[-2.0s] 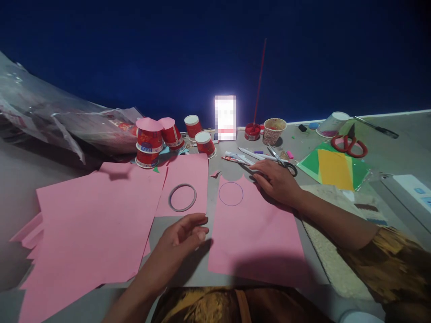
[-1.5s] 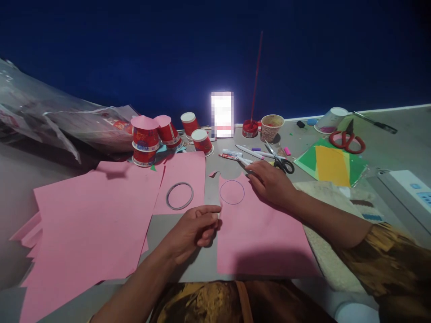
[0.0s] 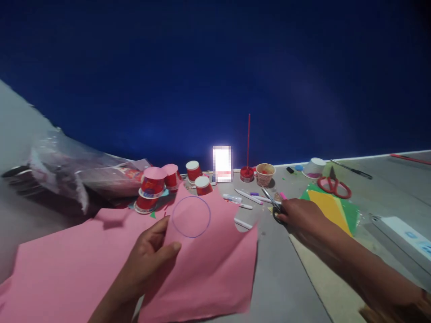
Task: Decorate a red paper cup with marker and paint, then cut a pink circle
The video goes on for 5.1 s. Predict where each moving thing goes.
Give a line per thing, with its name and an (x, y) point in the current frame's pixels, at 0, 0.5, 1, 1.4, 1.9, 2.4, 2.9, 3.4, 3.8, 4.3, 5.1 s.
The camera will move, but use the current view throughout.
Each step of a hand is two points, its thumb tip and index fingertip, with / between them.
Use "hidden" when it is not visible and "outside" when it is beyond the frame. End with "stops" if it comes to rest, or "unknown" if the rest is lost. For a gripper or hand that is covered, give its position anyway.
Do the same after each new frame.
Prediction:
pink paper sheet with drawn circle: (202, 258) (211, 258) (210, 289) (212, 292) (213, 293) (213, 293) (211, 294) (212, 297) (205, 305) (195, 312) (200, 307)
black-handled scissors: (273, 204) (273, 202) (261, 224) (255, 239) (256, 243) (255, 242) (256, 244) (257, 243) (258, 246) (259, 251) (261, 250)
left hand: (186, 249)/(185, 217) (192, 244)/(198, 224) (200, 258)/(214, 239) (202, 261)/(219, 230) (203, 262)/(221, 227) (200, 265)/(223, 223) (199, 266)/(224, 225) (201, 265)/(226, 224) (197, 268)/(222, 226) (187, 275)/(221, 230) (206, 279)/(232, 267)
right hand: (280, 214)/(284, 216) (272, 214)/(278, 216) (275, 237)/(263, 237) (271, 252)/(266, 261) (260, 264)/(265, 263) (257, 265)/(267, 261) (259, 265)/(265, 266) (261, 262)/(266, 261) (264, 267)/(270, 264) (265, 274)/(271, 268) (270, 274)/(272, 267)

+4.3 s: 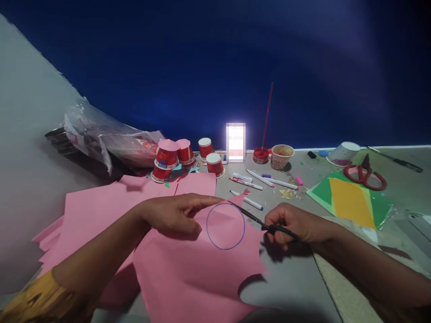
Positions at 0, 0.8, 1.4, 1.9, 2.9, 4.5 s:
pink paper sheet with drawn circle: (199, 265) (204, 261) (198, 258) (189, 259) (181, 261) (226, 250)
black-handled scissors: (265, 226) (267, 225) (266, 225) (267, 228) (269, 234) (270, 193)
left hand: (194, 235)/(228, 203) (211, 241)/(237, 235) (205, 240)/(234, 234) (201, 241)/(227, 240) (201, 245)/(217, 259) (198, 220)/(193, 216)
right hand: (269, 247)/(275, 244) (274, 247)/(277, 243) (272, 247)/(276, 244) (276, 253)/(279, 246) (280, 259)/(285, 252) (260, 214)/(264, 204)

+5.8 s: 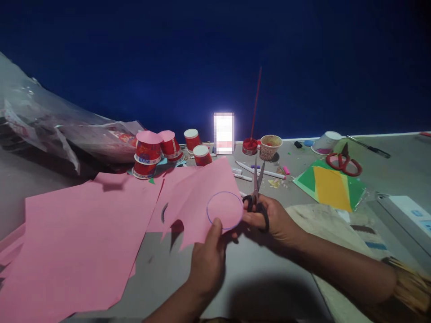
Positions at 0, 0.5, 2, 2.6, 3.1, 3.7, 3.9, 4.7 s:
pink paper sheet with drawn circle: (202, 199) (191, 193) (194, 197) (194, 199) (193, 199) (194, 199) (194, 199) (189, 197)
black-handled scissors: (256, 196) (238, 216) (239, 215) (237, 215) (238, 216) (238, 216) (238, 216) (240, 222)
right hand: (240, 218)/(242, 208) (240, 225)/(236, 240) (240, 225)/(239, 238) (239, 225)/(238, 238) (235, 228)/(240, 239) (236, 228)/(239, 239) (236, 228)/(240, 239) (233, 237)/(243, 244)

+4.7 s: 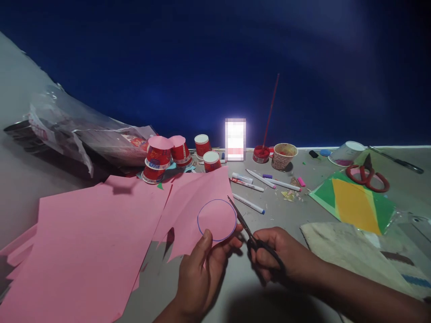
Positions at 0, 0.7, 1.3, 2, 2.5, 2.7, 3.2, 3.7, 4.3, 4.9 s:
pink paper sheet with drawn circle: (199, 208) (194, 214) (192, 218) (196, 216) (192, 220) (187, 222) (187, 219) (188, 217) (187, 218) (191, 218)
black-handled scissors: (253, 240) (249, 247) (250, 253) (251, 254) (249, 259) (249, 260) (248, 260) (248, 260) (249, 265) (251, 264)
left hand: (217, 228)/(230, 227) (208, 236)/(224, 237) (209, 247)/(227, 257) (211, 252)/(232, 255) (192, 243)/(195, 239) (202, 247)/(197, 236) (200, 248)/(197, 246) (201, 247)/(199, 247) (196, 246)/(199, 255) (201, 246)/(202, 256)
right hand: (247, 258)/(256, 264) (245, 271)/(259, 276) (246, 272)/(261, 279) (248, 278)/(262, 281) (247, 284)/(263, 285) (245, 288)/(263, 288) (246, 284)/(263, 288) (248, 283)/(261, 288) (252, 297)/(264, 296) (253, 304)/(267, 297)

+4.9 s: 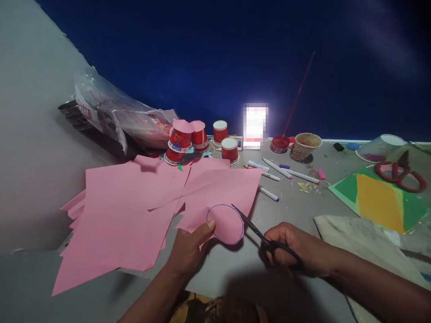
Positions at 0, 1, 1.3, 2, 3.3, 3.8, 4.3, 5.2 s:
pink paper sheet with drawn circle: (212, 196) (218, 199) (218, 200) (220, 201) (225, 199) (231, 200) (228, 199) (223, 198)
black-handled scissors: (265, 240) (266, 244) (265, 244) (267, 247) (268, 247) (269, 249) (269, 250) (270, 245)
right hand: (265, 270)/(277, 268) (275, 275)/(280, 271) (274, 273)/(281, 270) (274, 276)/(280, 272) (274, 280)/(279, 274) (275, 283)/(283, 277) (279, 281)/(283, 276) (284, 269)/(282, 278)

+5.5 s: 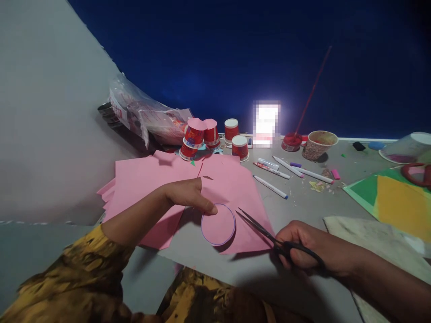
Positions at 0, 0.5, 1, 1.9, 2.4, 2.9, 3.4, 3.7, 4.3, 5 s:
pink paper sheet with drawn circle: (230, 199) (229, 196) (232, 194) (238, 190) (239, 189) (241, 189) (241, 188) (241, 190) stops
black-handled scissors: (275, 241) (274, 245) (272, 234) (269, 232) (268, 235) (267, 235) (268, 235) (269, 236) (272, 235) (273, 235)
right hand: (289, 268)/(291, 275) (284, 268)/(286, 275) (277, 257)/(280, 261) (274, 250)/(275, 261) (271, 255)/(276, 259) (267, 255)/(273, 258) (266, 254)/(274, 257) (267, 258)/(276, 259) (280, 251)/(278, 261) (276, 254)/(277, 259)

